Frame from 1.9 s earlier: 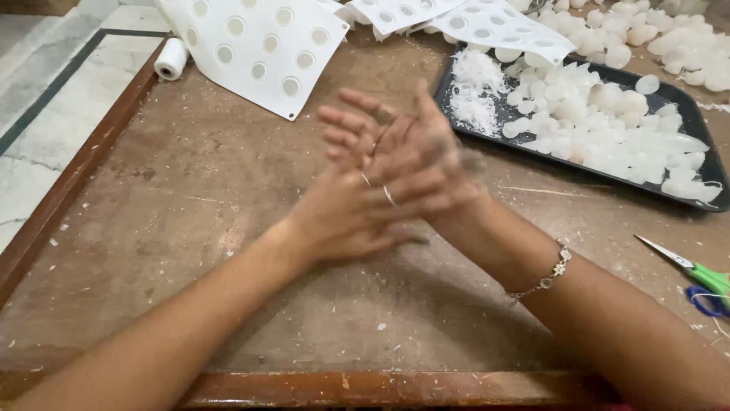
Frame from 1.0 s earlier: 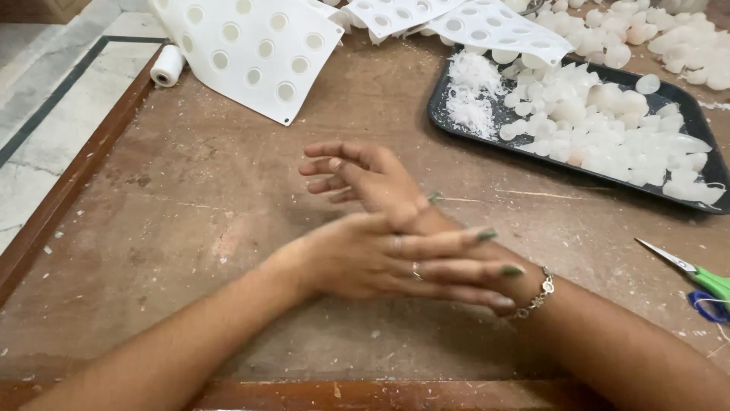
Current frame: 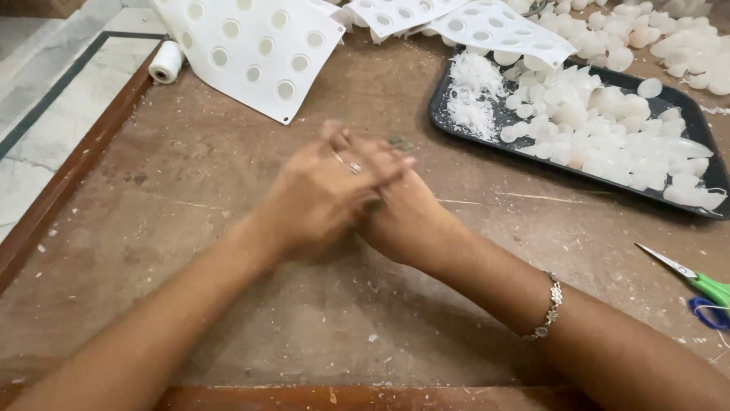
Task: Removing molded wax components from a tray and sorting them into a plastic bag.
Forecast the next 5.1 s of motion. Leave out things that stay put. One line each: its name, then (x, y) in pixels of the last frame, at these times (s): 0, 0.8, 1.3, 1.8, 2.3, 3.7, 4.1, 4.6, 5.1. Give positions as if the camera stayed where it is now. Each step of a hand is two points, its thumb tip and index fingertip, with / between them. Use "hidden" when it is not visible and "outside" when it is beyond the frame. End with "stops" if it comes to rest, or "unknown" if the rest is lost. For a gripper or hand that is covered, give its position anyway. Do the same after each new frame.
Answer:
left hand: (379, 182)/(408, 163) (392, 258)/(435, 188) (284, 148)/(299, 117) (378, 235)/(380, 179) (253, 98)/(282, 101) (373, 203)/(408, 151) (408, 277)/(421, 212) (229, 93)/(326, 117) (135, 75)/(245, 71)
right hand: (332, 213)/(319, 145) (356, 203)/(334, 142) (325, 208)/(329, 152) (393, 106)/(378, 117) (294, 243)/(272, 188) (418, 274)/(404, 197) (486, 303)/(447, 223) (351, 354)/(326, 253) (191, 267)/(206, 212)

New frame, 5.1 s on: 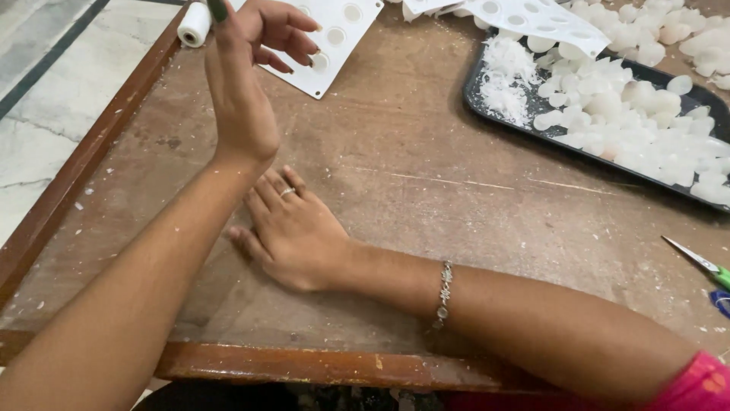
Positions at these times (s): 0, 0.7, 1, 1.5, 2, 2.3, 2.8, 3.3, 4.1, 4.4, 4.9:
left hand: (220, 29)/(308, 38) (261, 42)/(313, 72) (310, 77)/(332, 105) (278, 50)/(310, 74) (260, 39)/(289, 53) (257, 40)/(287, 55) (268, 47)/(293, 56) (281, 61)/(304, 66) (294, 68)/(313, 79) (286, 70)/(308, 77) (287, 72)/(310, 74)
right hand: (229, 235)/(241, 182) (495, 28)/(504, 73) (499, 67)/(515, 48) (499, 138)/(509, 129) (274, 245)/(264, 169) (303, 286)/(269, 252) (348, 258)/(317, 248) (415, 114)/(403, 114) (550, 93)/(526, 72) (536, 87)/(528, 70) (539, 80)/(536, 73)

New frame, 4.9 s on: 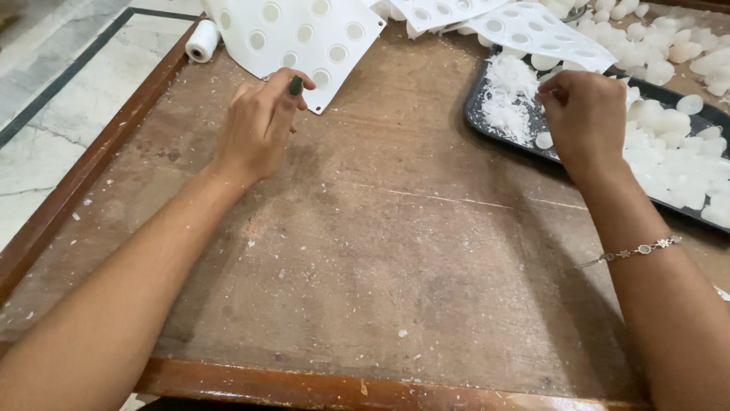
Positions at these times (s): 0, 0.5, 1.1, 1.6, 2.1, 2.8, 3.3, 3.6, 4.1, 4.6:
left hand: (290, 91)/(314, 90) (291, 89)/(314, 89) (394, 199)/(401, 163) (347, 127)/(365, 83) (286, 97)/(298, 58) (268, 91)/(283, 60) (272, 88)/(285, 62) (270, 87)/(283, 63) (286, 95)/(300, 70) (300, 109)/(311, 92)
right hand: (546, 96)/(543, 90) (530, 87)/(532, 79) (495, 99)/(500, 106) (453, 119)/(444, 103) (272, 350)/(237, 269) (333, 259)/(321, 268) (349, 248)/(317, 263) (345, 260)/(335, 263) (407, 181)/(397, 176) (515, 93)/(500, 78)

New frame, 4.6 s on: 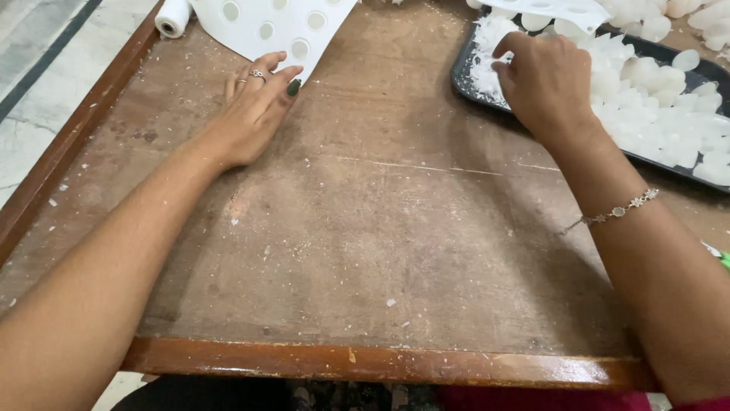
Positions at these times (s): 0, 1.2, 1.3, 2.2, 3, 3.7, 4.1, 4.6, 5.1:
white silicone mold: (274, 21) (274, 21) (274, 21) (274, 21) (274, 21) (274, 21) (274, 21) (274, 21) (303, 5)
left hand: (287, 88)/(299, 70) (293, 105)/(305, 70) (306, 116)/(306, 83) (295, 118)/(303, 92) (346, 141)/(355, 103) (428, 3)/(473, 4) (371, 31)/(376, 8) (356, 73)/(335, 70) (398, 72)/(371, 96)
right hand: (509, 62)/(494, 47) (387, 306)/(386, 317) (373, 200)/(388, 211) (531, 89)/(506, 67) (464, 73)/(448, 68) (523, 20)/(486, 4) (403, 77)/(382, 8) (401, 127)/(405, 91) (412, 123)/(407, 100)

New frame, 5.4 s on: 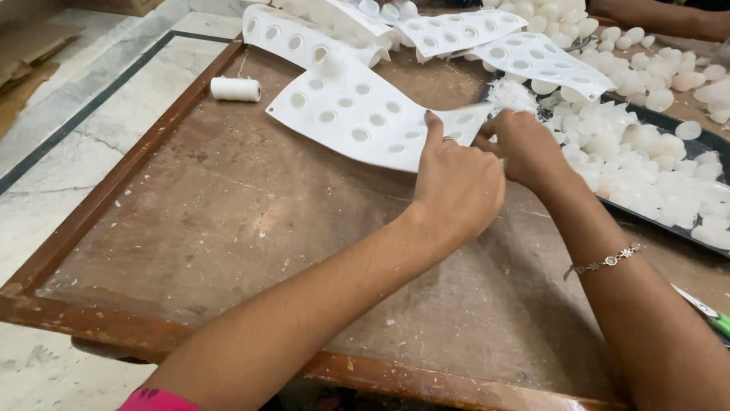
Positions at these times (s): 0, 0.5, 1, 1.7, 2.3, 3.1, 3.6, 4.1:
white silicone mold: (371, 116) (394, 152) (400, 163) (410, 229) (405, 223) (406, 219) (399, 221) (418, 215)
left hand: (484, 172)/(471, 172) (398, 90)/(382, 88) (312, 148)/(301, 140) (310, 154)/(309, 167) (319, 147)/(315, 119) (324, 154)/(319, 129) (317, 154)/(312, 142) (335, 158)/(338, 155)
right hand: (478, 143)/(483, 141) (468, 123)/(492, 106) (430, 220)/(415, 175) (323, 200)/(331, 157) (316, 209)/(326, 173) (343, 193)/(335, 176) (405, 147)/(396, 139) (527, 120)/(517, 113)

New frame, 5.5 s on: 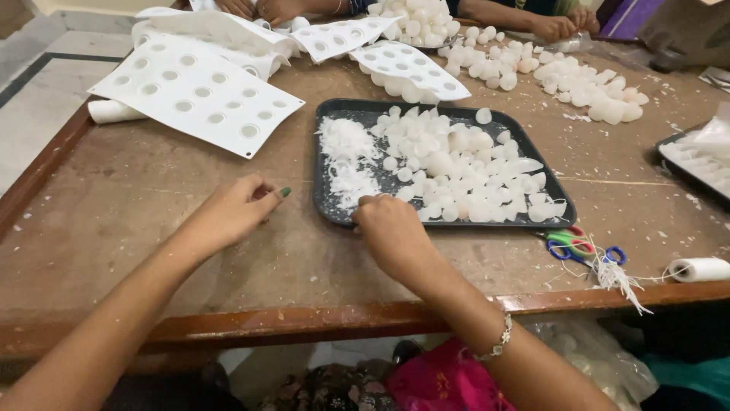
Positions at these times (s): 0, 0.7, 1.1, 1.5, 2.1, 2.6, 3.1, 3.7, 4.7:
white silicone mold: (196, 91) (196, 91) (189, 61) (182, 63) (192, 80) (199, 85) (233, 90) stops
black tray of wax pieces: (439, 163) (387, 200) (373, 198) (367, 202) stops
domed wax piece with wick: (484, 115) (484, 115) (448, 132) (460, 138) (460, 142) (452, 146) (429, 162) (444, 132) (442, 133)
left hand: (279, 194)/(271, 195) (230, 172)/(213, 182) (253, 104)/(236, 112) (270, 80)/(264, 100) (240, 89)/(255, 110) (323, 114)/(326, 103) (325, 133)/(321, 131) (331, 138)/(322, 130) (334, 136)/(321, 130)
right hand: (364, 227)/(365, 225) (288, 242)/(289, 239) (444, 134)/(441, 109) (452, 152)/(451, 141) (480, 130)/(462, 121) (454, 144)/(447, 135) (425, 172)/(416, 156) (446, 137)/(449, 121) (467, 133)/(469, 126)

